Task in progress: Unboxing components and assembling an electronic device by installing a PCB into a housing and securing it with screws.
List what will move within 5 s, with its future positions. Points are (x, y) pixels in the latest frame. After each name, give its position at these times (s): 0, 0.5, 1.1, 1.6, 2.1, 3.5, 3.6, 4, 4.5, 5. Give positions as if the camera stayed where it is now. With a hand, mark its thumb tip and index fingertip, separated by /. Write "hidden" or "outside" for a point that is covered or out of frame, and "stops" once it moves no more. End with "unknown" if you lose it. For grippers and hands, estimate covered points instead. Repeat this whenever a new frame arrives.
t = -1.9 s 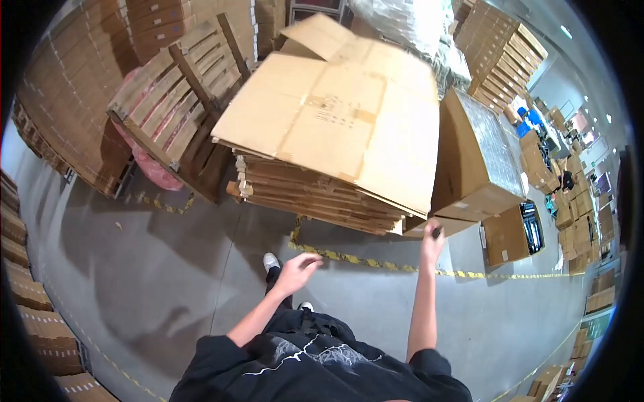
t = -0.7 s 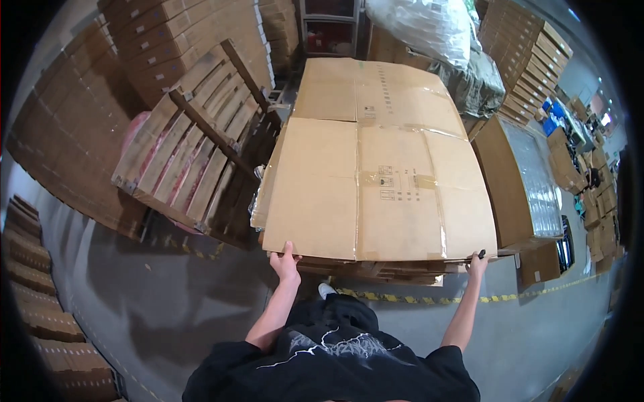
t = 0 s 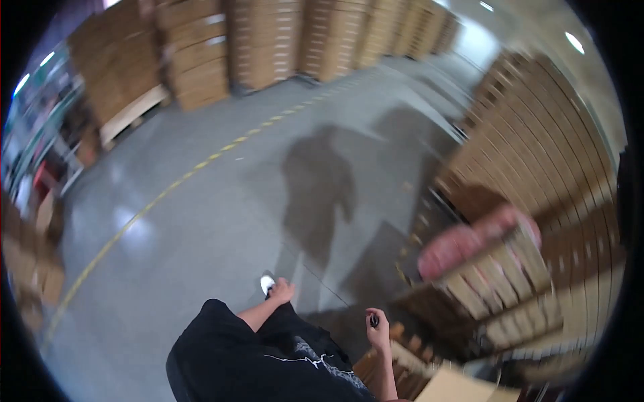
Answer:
small black box cutter: (373, 321) (324, 251) (232, 160) hidden hidden (17, 196) (12, 195) hidden (11, 184) hidden
left hand: (294, 285)/(283, 280) (190, 300)/(193, 303) (184, 229)/(188, 233) (153, 193)/(156, 198) (133, 238)/(136, 238) unknown
right hand: (369, 314)/(370, 310) (319, 254)/(322, 254) (234, 161)/(234, 161) (202, 146)/(205, 147) (150, 162)/(152, 162) (17, 197)/(17, 198) (10, 196)/(9, 195) unknown

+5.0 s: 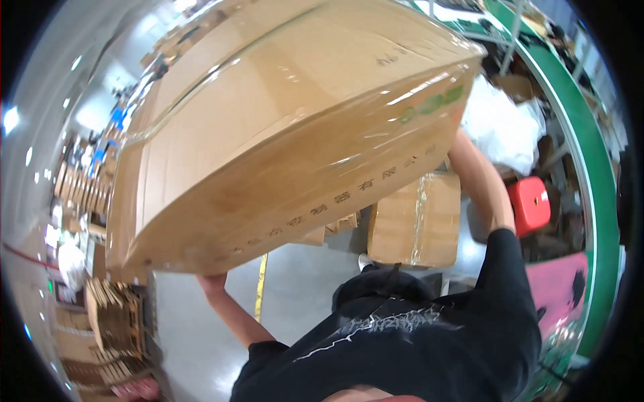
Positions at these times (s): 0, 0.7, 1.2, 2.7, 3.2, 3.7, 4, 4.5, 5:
small black box cutter: hidden hidden hidden (460, 229) (459, 224) (340, 60) (309, 60) (379, 99) (513, 200)
taped cardboard box with green print: (287, 141) (317, 176) (421, 209) (407, 228) (416, 221) stops
cardboard box of black housings: (240, 222) (240, 222) (240, 222) (240, 222) (240, 222) (256, 162) (247, 169) (284, 179) (385, 198)
left hand: (191, 250)/(201, 236) (222, 275)/(237, 270) (324, 277)/(336, 271) (353, 257)/(352, 260) (354, 310)/(351, 309) (304, 256)/(309, 252) (308, 255)/(318, 246) (280, 289)/(289, 281) (333, 295)/(336, 287)
right hand: (439, 92)/(423, 97) (482, 153)/(472, 160) (517, 240)/(508, 247) (470, 231)/(477, 227) (462, 227)/(461, 218) (328, 67)/(331, 65) (304, 64)/(310, 63) (376, 103)/(380, 102) (510, 200)/(511, 206)

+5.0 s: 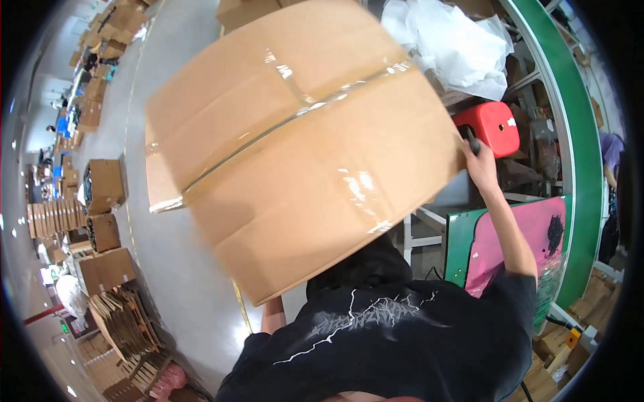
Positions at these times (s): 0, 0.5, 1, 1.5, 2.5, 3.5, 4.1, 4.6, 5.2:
small black box cutter: (472, 142) (399, 163) (223, 176) (236, 179) (195, 175) (214, 121) (378, 114) (363, 92) (395, 117)
cardboard box of black housings: (307, 146) (352, 148) stops
carton of white foam sheets: (448, 48) (448, 48) (448, 48) (448, 48) (448, 48) (448, 48) (448, 48) (445, 58) (467, 46)
left hand: (279, 252)/(282, 242) (278, 219)/(288, 216) (238, 287)/(244, 285) (177, 241)/(182, 241) (168, 120)/(167, 124) outside (424, 74)/(444, 82) (415, 79)/(421, 84) (433, 63)/(435, 69)
right hand: (467, 143)/(469, 149) (388, 162)/(388, 159) (223, 176)/(218, 168) (235, 177)/(234, 167) (193, 175)/(200, 178) (219, 115)/(224, 120) (378, 111)/(383, 124) (368, 100)/(367, 120) (403, 109)/(399, 121)

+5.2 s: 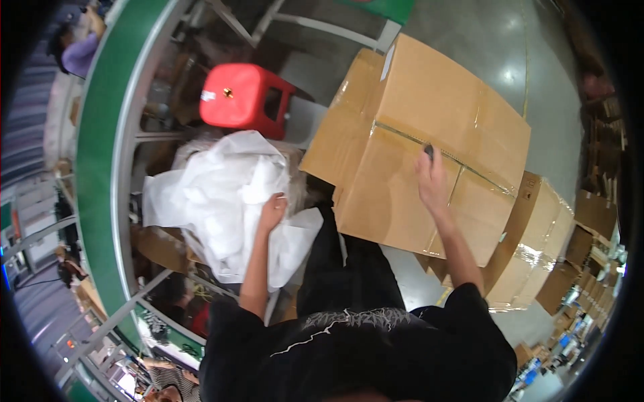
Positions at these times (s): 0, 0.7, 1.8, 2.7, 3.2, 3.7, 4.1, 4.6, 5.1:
small black box cutter: (429, 153) (377, 115) (513, 182) (412, 141) (436, 131) (430, 133) (402, 138) (428, 253) (351, 299)
cardboard box of black housings: (433, 156) (433, 156) (433, 156) (433, 156) (433, 156) (433, 156) (433, 156) (437, 165) (420, 198)
carton of white foam sheets: (231, 206) (252, 270) stops
left hand: (284, 203)/(283, 195) (364, 221)/(333, 183) (356, 217)/(335, 187) (317, 203)/(308, 185) (272, 142)/(279, 132) (266, 135)/(273, 136) (344, 86)/(350, 85) (394, 84)/(405, 63) (378, 161)/(383, 166)
right hand: (416, 156)/(421, 148) (387, 120)/(380, 105) (511, 185)/(515, 182) (411, 148)/(421, 135) (436, 133)/(442, 136) (421, 140)/(428, 144) (395, 148)/(403, 152) (421, 248)/(423, 254) (351, 291)/(348, 294)

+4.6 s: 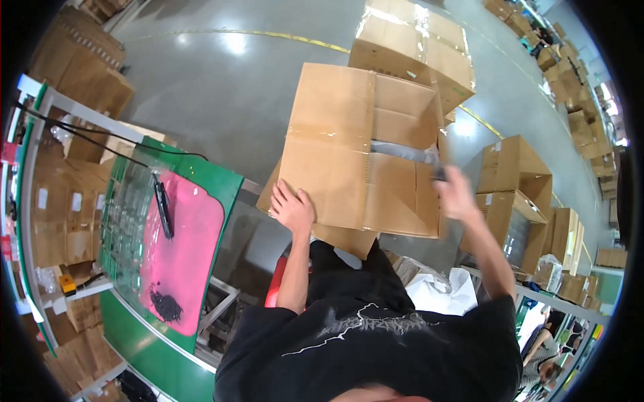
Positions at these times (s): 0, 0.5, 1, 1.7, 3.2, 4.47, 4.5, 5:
small black box cutter: (440, 174) (470, 218) (361, 227) (383, 206) (399, 122) (453, 201) (449, 197) (414, 205)
cardboard box of black housings: (364, 151) (389, 158) (383, 164) (378, 156) (371, 146) (376, 157) (369, 156) (353, 150)
left hand: (299, 190)/(279, 180) (365, 204)/(368, 199) (363, 202)/(355, 200) (362, 203)/(354, 203) (207, 192)/(179, 189) (275, 204)/(286, 215) (267, 200)/(280, 210) (243, 175)/(248, 181)
right hand: (437, 182)/(439, 177) (464, 219)/(467, 220) (367, 227)/(370, 224) (388, 205)/(389, 204) (392, 126)/(408, 121) (449, 197)/(452, 202) (446, 194)/(450, 199) (414, 209)/(422, 206)

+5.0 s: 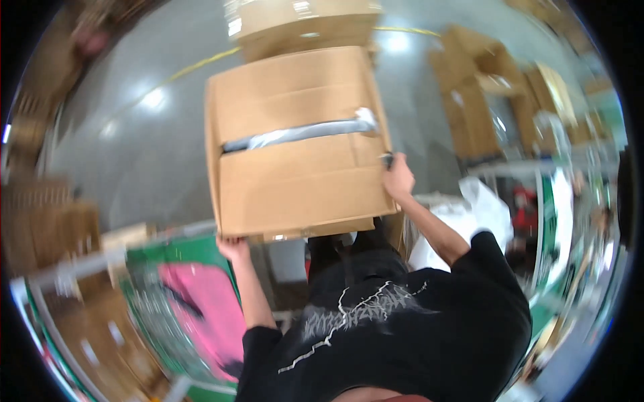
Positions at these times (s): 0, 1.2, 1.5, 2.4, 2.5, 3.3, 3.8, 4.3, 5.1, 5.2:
small black box cutter: (387, 160) (367, 271) (411, 171) (408, 200) (398, 206) (383, 167) (374, 147) (395, 89) hidden hidden
cardboard box of black housings: (300, 143) (317, 186) (315, 172) (303, 168) (304, 177) (314, 169) (309, 174) (292, 160) (267, 144) (262, 165)
red plastic stool: (319, 295) (319, 295) (319, 295) hidden hidden hidden hidden hidden (330, 323) (332, 319)
left hand: (221, 227)/(228, 230) (299, 272)/(274, 267) (266, 220)/(263, 224) (259, 210)/(263, 213) (259, 215)/(263, 221) (279, 226)/(257, 225) (263, 226)/(258, 227) (262, 224)/(262, 228) (310, 327)/(314, 328) (317, 323)/(322, 328)
right hand: (389, 163)/(395, 156) (368, 273)/(363, 264) (395, 175)/(401, 171) (403, 208)/(411, 208) (390, 211)/(396, 215) (382, 110)/(373, 108) (372, 136)/(365, 143) (381, 82)/(394, 72) (265, 115)/(263, 113) (237, 162)/(234, 161)

